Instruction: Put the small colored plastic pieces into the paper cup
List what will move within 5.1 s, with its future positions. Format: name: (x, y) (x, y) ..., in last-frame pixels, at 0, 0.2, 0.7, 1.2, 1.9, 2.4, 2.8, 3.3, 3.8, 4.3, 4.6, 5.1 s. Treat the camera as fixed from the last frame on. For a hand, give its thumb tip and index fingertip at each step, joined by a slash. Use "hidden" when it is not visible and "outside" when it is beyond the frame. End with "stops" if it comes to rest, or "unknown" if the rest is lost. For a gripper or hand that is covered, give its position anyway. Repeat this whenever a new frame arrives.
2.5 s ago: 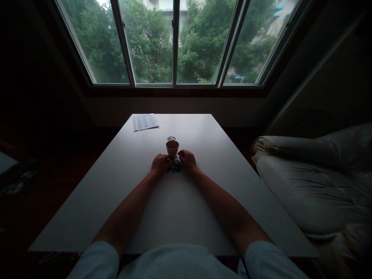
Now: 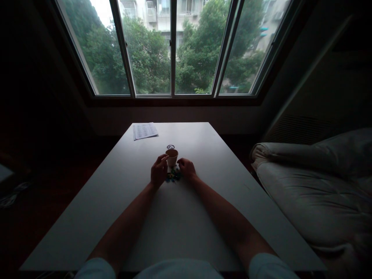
left hand: (166, 163)/(170, 156) (169, 165)/(173, 155) (164, 163)/(166, 156) (166, 167)/(168, 167) (172, 172)/(174, 172) (173, 173)/(174, 172) (174, 173)/(174, 172) (173, 171)/(173, 171) (170, 169)/(171, 167) (170, 165)/(171, 166) (170, 166)/(172, 167) (169, 165)/(172, 161)

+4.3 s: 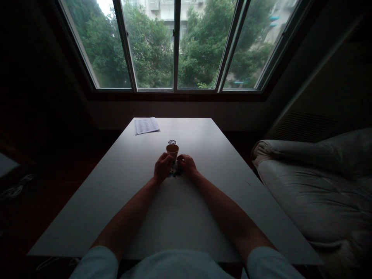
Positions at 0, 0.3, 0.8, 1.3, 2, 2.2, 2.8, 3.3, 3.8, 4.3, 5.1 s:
left hand: (171, 160)/(173, 161) (172, 161)/(174, 162) (170, 160)/(174, 156) (172, 161)/(173, 151) (161, 158)/(163, 154) (164, 159)/(165, 156) (167, 161)/(169, 160) (171, 166)/(172, 163) stops
right hand: (181, 161)/(177, 159) (180, 161)/(177, 159) (180, 161)/(177, 159) (180, 161)/(177, 160) (177, 163)/(176, 162) (178, 164)/(175, 162) (176, 166)/(174, 163) (176, 166)/(174, 163) (176, 167)/(174, 163) (176, 164)/(175, 163) (182, 157)/(181, 156)

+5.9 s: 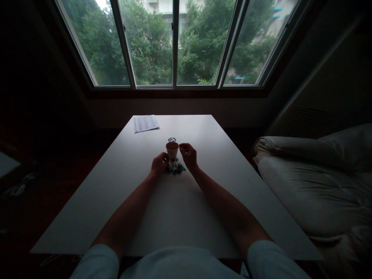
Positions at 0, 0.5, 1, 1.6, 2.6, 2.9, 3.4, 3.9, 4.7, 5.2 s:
left hand: (168, 160)/(169, 159) (166, 159)/(168, 157) (163, 157)/(165, 155) (166, 156)/(170, 156) (173, 160)/(173, 147) (173, 160)/(173, 147) (164, 156)/(161, 145) (163, 157)/(162, 150) (164, 156)/(164, 152) (163, 153)/(165, 152)
right hand: (181, 148)/(180, 146) (177, 149)/(175, 148) (186, 149)/(184, 147) (185, 151)/(183, 151) (183, 152)/(181, 152) (184, 152)/(181, 152) (184, 160)/(182, 159) (184, 164)/(181, 164) stops

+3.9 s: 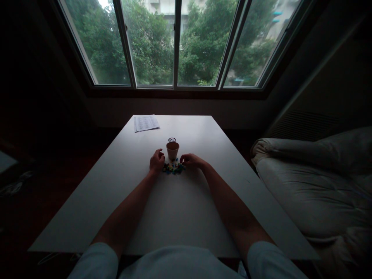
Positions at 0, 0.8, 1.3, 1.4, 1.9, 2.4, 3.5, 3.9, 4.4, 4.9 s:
small colored plastic piece: hidden hidden hidden (183, 160) (180, 146) (179, 145) hidden hidden hidden hidden
left hand: (163, 156)/(163, 150) (165, 155)/(164, 152) (164, 153)/(166, 152) (166, 154)/(167, 153) (169, 157)/(171, 156) (169, 158)/(172, 157) (167, 163)/(168, 161) (170, 165)/(172, 163) (167, 164)/(170, 162) (170, 166)/(171, 163)
right hand: (184, 164)/(181, 164) (186, 162)/(184, 162) (186, 163)/(183, 162) (186, 162)/(183, 161) (182, 147)/(180, 146) (180, 146)/(179, 144) (182, 165)/(178, 165) stops

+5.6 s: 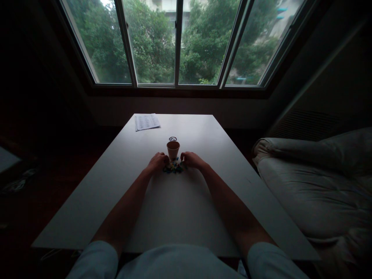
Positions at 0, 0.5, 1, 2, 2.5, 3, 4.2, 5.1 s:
small colored plastic piece: hidden hidden hidden (182, 157) (181, 147) (180, 143) hidden hidden
small colored plastic piece: hidden hidden hidden hidden hidden (170, 159) (171, 147) hidden
left hand: (167, 162)/(168, 163) (169, 164)/(170, 163) (168, 163)/(168, 163) (167, 161)/(168, 161) (170, 164)/(171, 162) (172, 164)/(173, 162) (171, 149)/(171, 148) (173, 162)/(173, 162)
right hand: (185, 163)/(182, 160) (185, 162)/(182, 160) (185, 162)/(183, 160) (183, 159)/(183, 158) (183, 149)/(181, 147) (182, 145)/(180, 142) (187, 146)/(184, 146) (184, 163)/(181, 162)

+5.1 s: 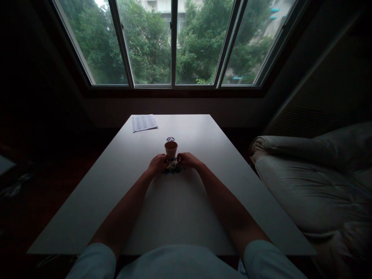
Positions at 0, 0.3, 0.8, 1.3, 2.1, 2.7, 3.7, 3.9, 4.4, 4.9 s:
small colored plastic piece: hidden (178, 159) (178, 152) (178, 146) (175, 145) hidden hidden hidden hidden hidden
small colored plastic piece: hidden hidden hidden hidden hidden hidden hidden (172, 161) (171, 155) (167, 152)
left hand: (170, 162)/(170, 162) (168, 164)/(169, 165) (170, 168)/(170, 167) (168, 167)/(170, 167) (171, 169)/(171, 169) (170, 170)/(171, 171) (171, 169)/(173, 168) (170, 167)/(172, 166) (171, 155)/(170, 155) (168, 154)/(167, 152)
right hand: (181, 164)/(178, 162) (181, 164)/(177, 163) (180, 155)/(178, 154) (180, 148)/(179, 147) (177, 147)/(173, 143) (177, 147)/(175, 146) (189, 150)/(186, 149) stops

